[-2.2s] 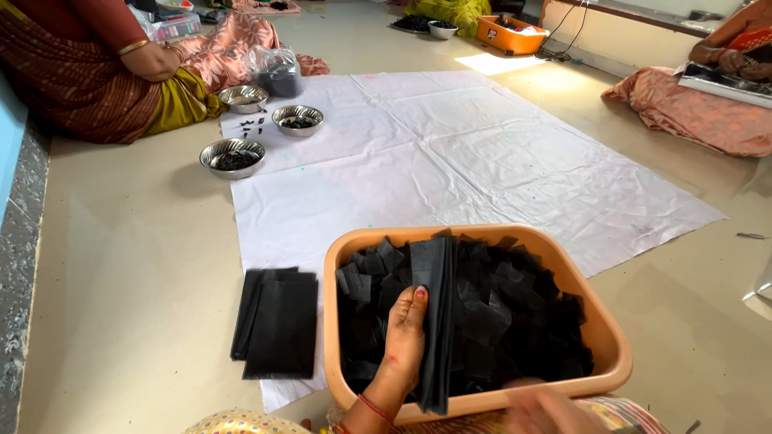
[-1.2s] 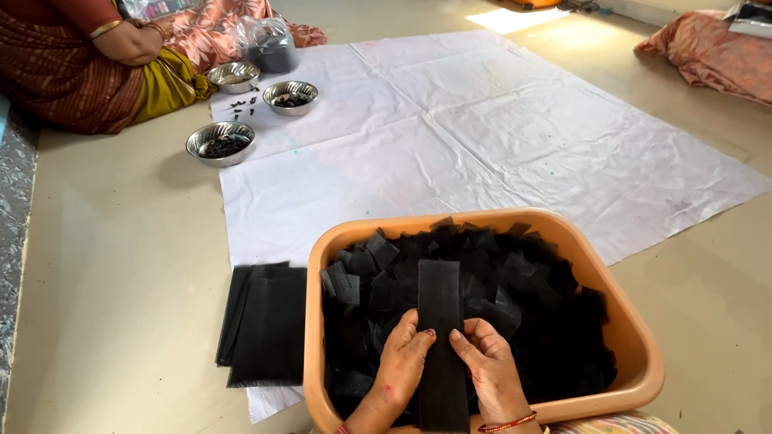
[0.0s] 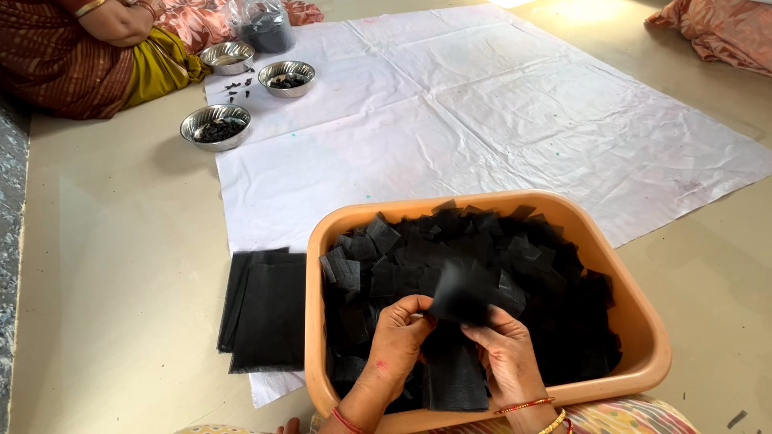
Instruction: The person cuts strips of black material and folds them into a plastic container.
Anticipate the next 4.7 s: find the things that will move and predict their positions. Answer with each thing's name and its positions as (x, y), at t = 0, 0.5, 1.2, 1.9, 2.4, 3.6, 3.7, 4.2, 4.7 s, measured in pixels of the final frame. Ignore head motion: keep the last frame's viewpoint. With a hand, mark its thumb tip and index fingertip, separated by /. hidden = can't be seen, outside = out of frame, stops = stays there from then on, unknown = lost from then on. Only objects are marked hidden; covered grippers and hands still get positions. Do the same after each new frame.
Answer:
stack of black fabric strips: (458, 338) (457, 355) (456, 357) (455, 357) (450, 347) (456, 335) (457, 336) (459, 339) (450, 335)
left hand: (432, 320)/(445, 310) (432, 321)/(444, 307) (425, 324)/(438, 313) (426, 330)/(441, 310) (437, 309)/(453, 328) (453, 328)/(458, 330) (454, 329)/(459, 332) (458, 337)/(461, 328) (447, 338)/(448, 328)
right hand: (469, 326)/(466, 317) (472, 322)/(464, 316) (472, 318)/(462, 309) (475, 315)/(465, 311) (479, 317)/(465, 311) (482, 313)/(475, 293) (479, 314)/(471, 294) (488, 316)/(477, 295) (476, 322)/(465, 299)

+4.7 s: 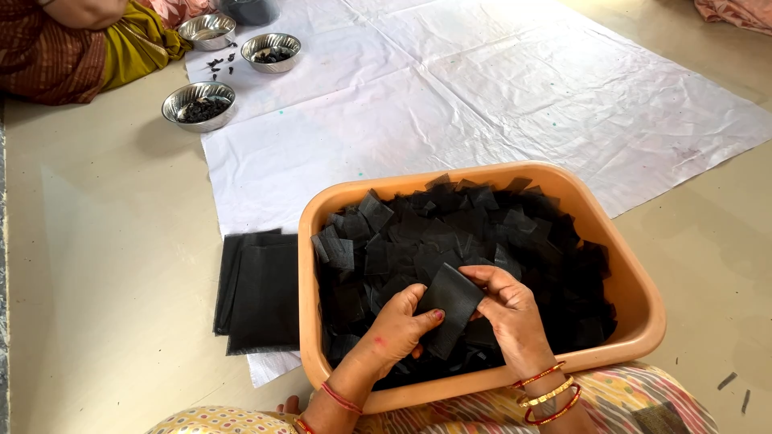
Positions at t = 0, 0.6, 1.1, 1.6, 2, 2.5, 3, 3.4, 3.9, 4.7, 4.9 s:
stack of black fabric strips: (448, 309) (447, 307) (446, 310) (443, 311) (445, 316) (453, 327) (454, 326) (457, 316) (456, 321) (474, 333) (475, 333)
left hand: (444, 312)/(446, 302) (441, 312)/(441, 303) (439, 315)/(442, 304) (437, 316)/(440, 304) (438, 322)/(434, 314) (445, 332)/(442, 320) (446, 335)/(446, 320) (444, 325)/(441, 307) (445, 295)/(449, 306) (433, 296)/(452, 298) (431, 299)/(452, 300)
right hand: (473, 295)/(462, 273) (469, 294)/(461, 274) (471, 300)/(461, 270) (465, 301)/(457, 270) (467, 292)/(458, 287) (467, 295)/(463, 294) (464, 292)/(468, 303) (467, 291)/(469, 299) (470, 290)/(462, 287) (467, 298)/(451, 301) (464, 299)/(448, 300)

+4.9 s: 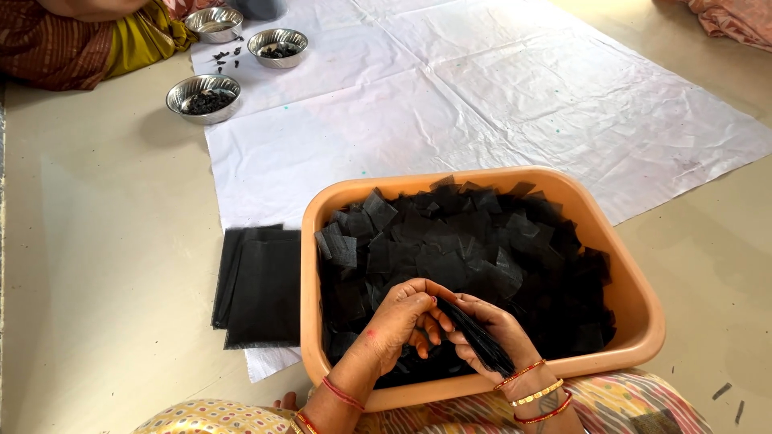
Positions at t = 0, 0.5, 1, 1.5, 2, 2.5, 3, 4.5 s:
stack of black fabric strips: (474, 334) (461, 342) (436, 324) (451, 329) (451, 326) (447, 324) (448, 324) (438, 340)
left hand: (431, 299)/(452, 300) (429, 312)/(443, 306) (431, 297)/(444, 304) (446, 313)/(444, 324) (443, 308)/(434, 317) (440, 305)/(436, 317) (442, 308)/(447, 318) (433, 308)/(447, 308)
right hand: (464, 300)/(448, 300) (456, 304)/(438, 305) (463, 297)/(453, 312) (476, 283)/(473, 269) (484, 283)/(475, 265) (492, 280)/(475, 281) (479, 286)/(476, 270) (485, 306)/(460, 277)

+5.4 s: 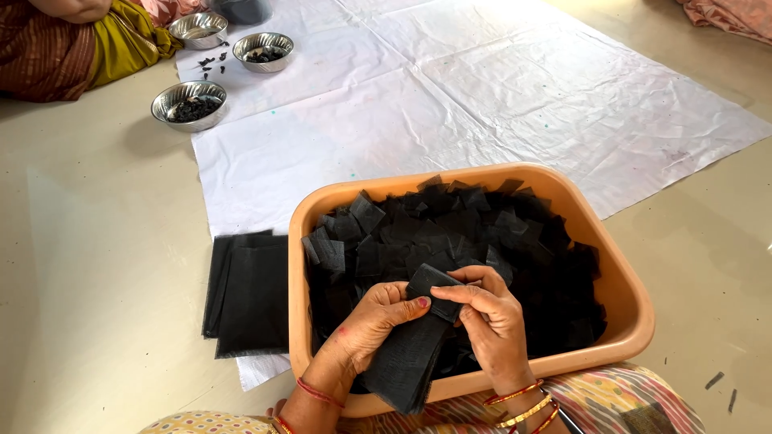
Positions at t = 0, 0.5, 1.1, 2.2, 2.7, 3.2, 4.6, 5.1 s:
stack of black fabric strips: (419, 335) (420, 335) (421, 334) (434, 329) (431, 328) (433, 328) (410, 339) (409, 338)
left hand: (428, 301)/(437, 299) (432, 305)/(442, 300) (431, 307)/(439, 302) (437, 319)/(445, 316) (434, 317)/(446, 313) (436, 317)/(446, 312) (426, 303)/(436, 303) (426, 301)/(435, 300)
right hand: (463, 306)/(440, 288) (473, 301)/(452, 277) (466, 286)/(454, 274) (481, 278)/(471, 280) (480, 293)/(467, 289) (474, 296)/(464, 289) (462, 307)/(435, 284) (457, 302)/(434, 279)

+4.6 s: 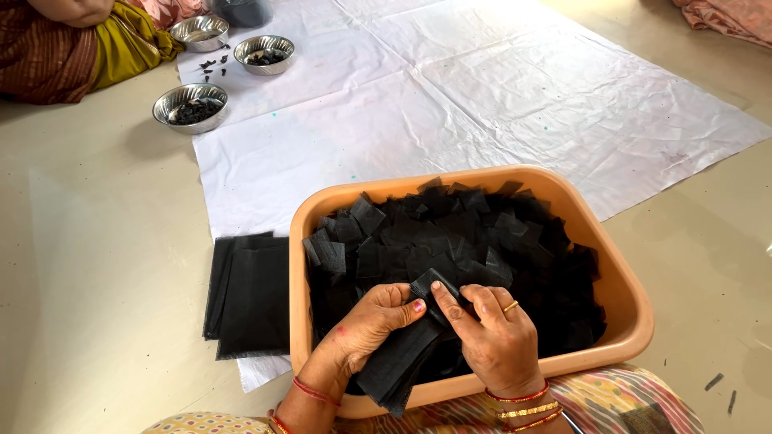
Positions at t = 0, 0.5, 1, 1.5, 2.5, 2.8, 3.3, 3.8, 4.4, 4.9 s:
stack of black fabric strips: (410, 339) (409, 338) (409, 337) (410, 337) (414, 336) (416, 337) (423, 345) (428, 352) (422, 346) (419, 345)
left hand: (426, 304)/(436, 303) (426, 301)/(435, 300) (425, 298)/(435, 300) (427, 299)/(436, 300) (428, 302)/(434, 301) (433, 310)/(436, 305) (438, 319)/(429, 316) (445, 333)/(422, 330) (438, 321)/(431, 320) (434, 317)/(440, 316)
right hand: (462, 307)/(435, 284) (456, 302)/(434, 279) (460, 304)/(437, 284) (457, 301)/(437, 279) (475, 297)/(460, 271) (452, 294)/(443, 294) (453, 294)/(452, 304) (449, 295)/(451, 306) (450, 300)/(456, 307) (446, 298)/(449, 306)

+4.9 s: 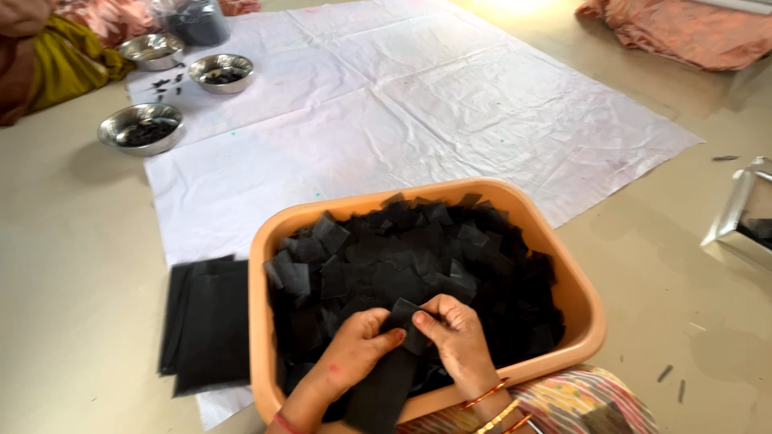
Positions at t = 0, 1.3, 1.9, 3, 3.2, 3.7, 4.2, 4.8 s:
stack of black fabric strips: (391, 364) (393, 355) (424, 310) (407, 334) (404, 333) (405, 328) (408, 336) (407, 340)
left hand: (405, 335)/(411, 333) (397, 373)/(391, 359) (401, 324)/(409, 330) (404, 319)/(413, 325) (402, 317)/(411, 324) (399, 320)/(407, 322) (407, 332)/(413, 330) (408, 329)/(405, 338)
right hand: (416, 315)/(419, 322) (397, 362)/(407, 352) (447, 300)/(448, 290) (440, 320)/(413, 295) (438, 320)/(407, 301) (449, 319)/(425, 301) (431, 306)/(423, 311) (428, 309)/(426, 318)

